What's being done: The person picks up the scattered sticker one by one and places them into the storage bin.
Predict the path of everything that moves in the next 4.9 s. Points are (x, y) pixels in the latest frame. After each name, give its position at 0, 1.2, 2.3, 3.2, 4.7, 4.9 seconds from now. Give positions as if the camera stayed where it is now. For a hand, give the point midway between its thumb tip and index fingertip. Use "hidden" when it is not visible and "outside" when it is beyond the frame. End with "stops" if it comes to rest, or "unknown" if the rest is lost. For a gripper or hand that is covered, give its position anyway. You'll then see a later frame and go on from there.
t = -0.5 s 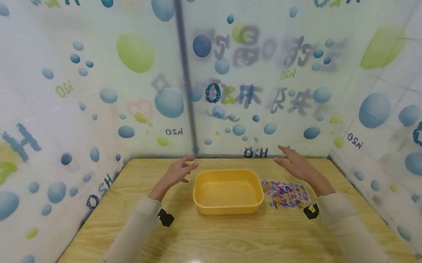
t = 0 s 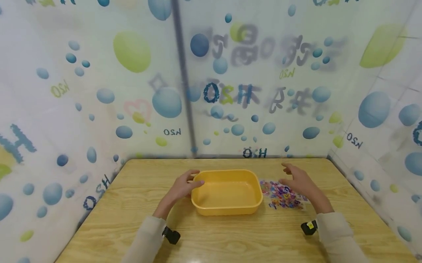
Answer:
clear sticker sheet with purple ponies: (285, 192) (285, 192) (283, 191) (283, 190) (281, 178) (277, 173)
right hand: (277, 171) (280, 191) (285, 191) (289, 184) (284, 168) (281, 165)

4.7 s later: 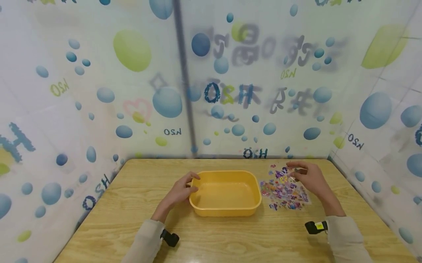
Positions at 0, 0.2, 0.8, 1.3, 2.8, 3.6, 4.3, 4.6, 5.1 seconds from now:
clear sticker sheet with purple ponies: (282, 179) (278, 174) (254, 168) (232, 182) (226, 196) stops
right hand: (285, 169) (282, 166) (256, 159) (229, 169) (230, 185) (231, 188) (232, 189) (234, 183) (253, 175)

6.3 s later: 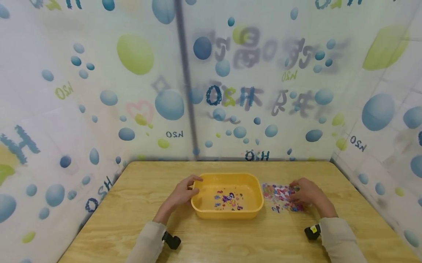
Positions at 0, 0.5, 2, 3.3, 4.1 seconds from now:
clear sticker sheet with small pink and blue figures: (284, 194) (284, 193) (288, 193) (291, 185) (289, 177)
right hand: (286, 193) (287, 191) (290, 185) (294, 176) (293, 167)

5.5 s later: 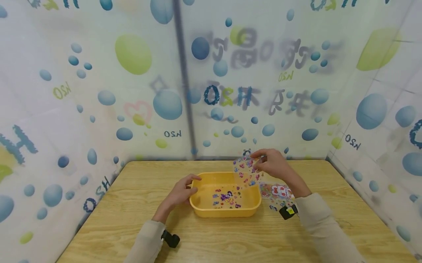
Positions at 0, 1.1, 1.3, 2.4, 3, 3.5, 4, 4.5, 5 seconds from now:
clear sticker sheet with small pink and blue figures: (248, 172) (225, 192) (225, 192) (225, 196) stops
right hand: (249, 162) (221, 178) (221, 178) (230, 188) (229, 193) (229, 193) (235, 183) (249, 178) (268, 178)

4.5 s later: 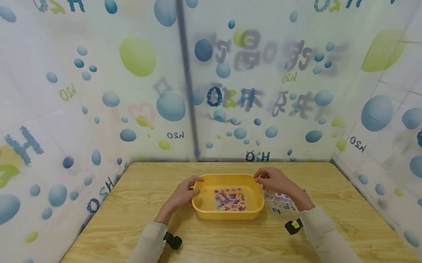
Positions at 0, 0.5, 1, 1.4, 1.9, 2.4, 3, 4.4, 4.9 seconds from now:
clear sticker sheet with white and red cartoon character: (282, 195) (282, 195) (282, 195) (282, 195) (282, 193) (282, 193) (283, 192) (285, 186) (287, 177)
right hand: (252, 180) (271, 180) (282, 186) (289, 190) (289, 193) (291, 191) (297, 196) (299, 183) (302, 176)

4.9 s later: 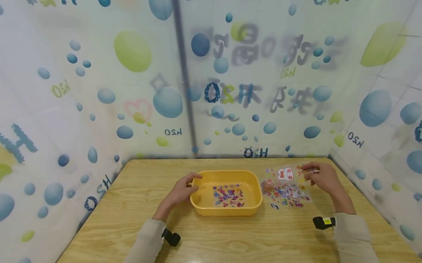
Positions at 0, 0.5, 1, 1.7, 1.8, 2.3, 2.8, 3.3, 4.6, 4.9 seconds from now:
clear sticker sheet with white and red cartoon character: (285, 174) (282, 168) (275, 166) (259, 172) (255, 174) (239, 181) (224, 184) (222, 190) (224, 192) (224, 193)
right hand: (300, 172) (298, 166) (291, 164) (272, 168) (269, 169) (250, 175) (233, 176) (231, 180) (238, 187) (239, 188)

